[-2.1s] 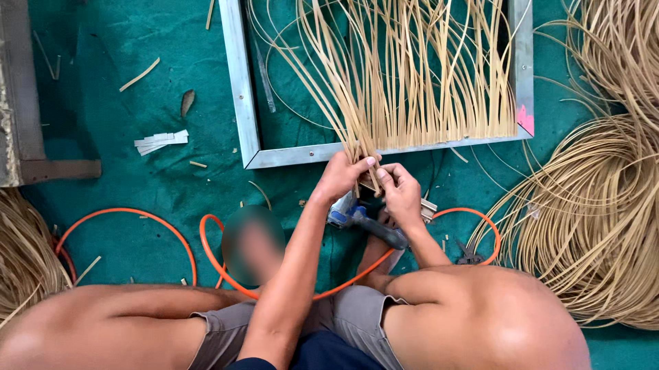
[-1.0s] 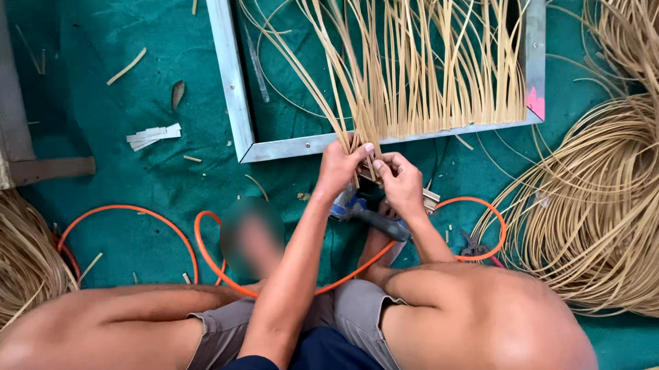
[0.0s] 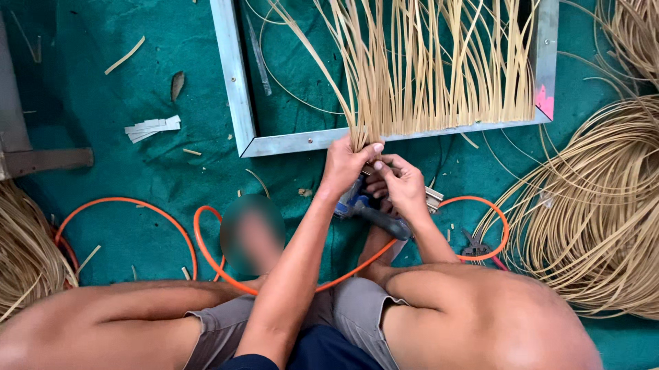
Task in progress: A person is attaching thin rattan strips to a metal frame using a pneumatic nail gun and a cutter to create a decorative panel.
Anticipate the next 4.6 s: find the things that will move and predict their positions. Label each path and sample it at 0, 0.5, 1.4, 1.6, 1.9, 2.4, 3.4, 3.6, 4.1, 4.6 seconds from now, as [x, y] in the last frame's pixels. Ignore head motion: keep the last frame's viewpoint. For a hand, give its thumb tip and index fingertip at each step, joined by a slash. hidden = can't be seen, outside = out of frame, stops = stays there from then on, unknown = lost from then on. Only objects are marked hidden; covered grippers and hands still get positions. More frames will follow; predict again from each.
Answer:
blue and silver pneumatic nail gun: [367, 208] [367, 208] [367, 208] [367, 208] [370, 202] [386, 193] [393, 140] [392, 130] [392, 127] [386, 131]
bunch of thin rattan strips: [360, 115] [364, 117] [353, 111] [361, 113] [347, 91] [355, 88] [360, 88] [358, 85] [357, 87] [360, 95]
orange air hose: [329, 285] [329, 285] [329, 285] [329, 285] [329, 285] [329, 274] [318, 278] [316, 280] [317, 285] [318, 279]
left hand: [386, 147]/[377, 153] [387, 155]/[381, 154] [375, 156]/[366, 156] [379, 156]/[371, 154] [363, 128]/[350, 130] [365, 122]/[354, 118] stops
right hand: [377, 163]/[374, 160] [380, 163]/[377, 162] [368, 171]/[368, 174] [369, 164]/[369, 168] [367, 188]/[370, 182] [388, 217]/[386, 179] [396, 150]/[415, 144] [390, 148]/[421, 143] [390, 146]/[418, 138] [388, 145]/[413, 137]

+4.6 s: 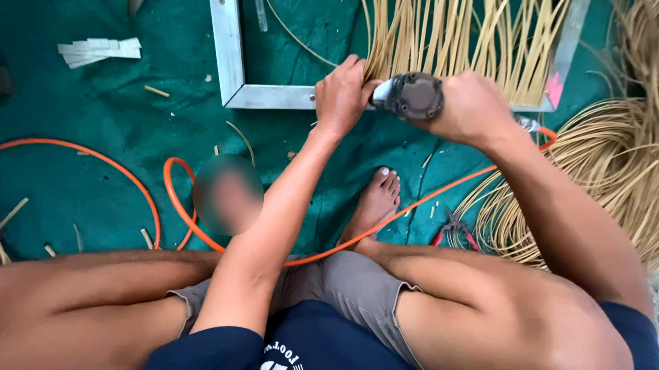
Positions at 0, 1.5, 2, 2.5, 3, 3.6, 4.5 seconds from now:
blue and silver pneumatic nail gun: [414, 97] [413, 139] [399, 165] [410, 159] [455, 100] [461, 97] [456, 111]
bunch of thin rattan strips: [379, 46] [376, 41] [372, 39] [357, 25] [387, 67] [384, 79] [389, 86]
orange air hose: [319, 256] [319, 260] [320, 258] [318, 265] [235, 265] [228, 269] [235, 264]
left hand: [382, 81]/[363, 78] [380, 82]/[361, 77] [378, 81]/[359, 80] [372, 69]/[378, 70] [399, 121]/[404, 115] [395, 127]/[394, 125] [404, 137]/[401, 135]
right hand: [407, 113]/[433, 107] [417, 163]/[409, 116] [410, 189]/[398, 144] [417, 177]/[424, 148] [489, 107]/[486, 104] [428, 154]/[414, 152] [394, 217]/[388, 215]

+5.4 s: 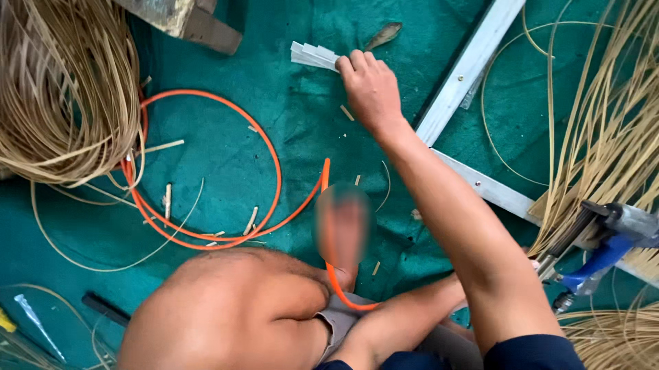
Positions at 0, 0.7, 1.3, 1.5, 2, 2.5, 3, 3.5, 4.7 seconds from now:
blue and silver pneumatic nail gun: [608, 245] [608, 245] [608, 245] [608, 245] [641, 243] [645, 255] [642, 253] [644, 247] [627, 248]
bunch of thin rattan strips: [556, 216] [540, 231] [541, 208] [542, 212] [538, 211] [548, 213] [559, 216] [553, 210] [606, 222]
strip of nails: [332, 62] [494, 161] [576, 278] [579, 262] [599, 247] hidden hidden hidden hidden
left hand: [504, 237]/[490, 226] [531, 266]/[527, 266] [543, 252]/[539, 260] [544, 255]/[541, 264] [539, 255]/[539, 265] [550, 255]/[536, 270] [561, 254]/[543, 264] [553, 248]/[533, 258] [607, 263]/[607, 262]
right hand: [345, 72]/[344, 69] [530, 183]/[544, 180] [584, 284]/[590, 280] [584, 276]/[589, 274] [583, 274]/[598, 264] [582, 321]/[590, 316] [544, 339]/[565, 323] [553, 304]/[594, 274] [535, 297]/[585, 279]

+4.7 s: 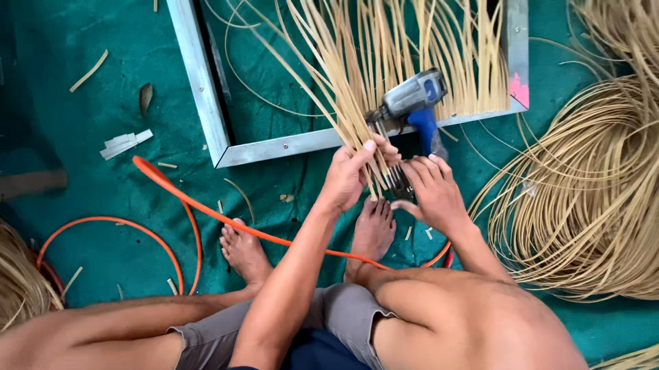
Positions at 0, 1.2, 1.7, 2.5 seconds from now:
left hand: [377, 143]/[385, 140] [357, 147]/[357, 151] [356, 146]/[357, 142] [372, 158]/[363, 164]
right hand: [394, 202]/[401, 162] [372, 166]/[368, 168] [367, 165]/[360, 165] [366, 170]/[362, 169]

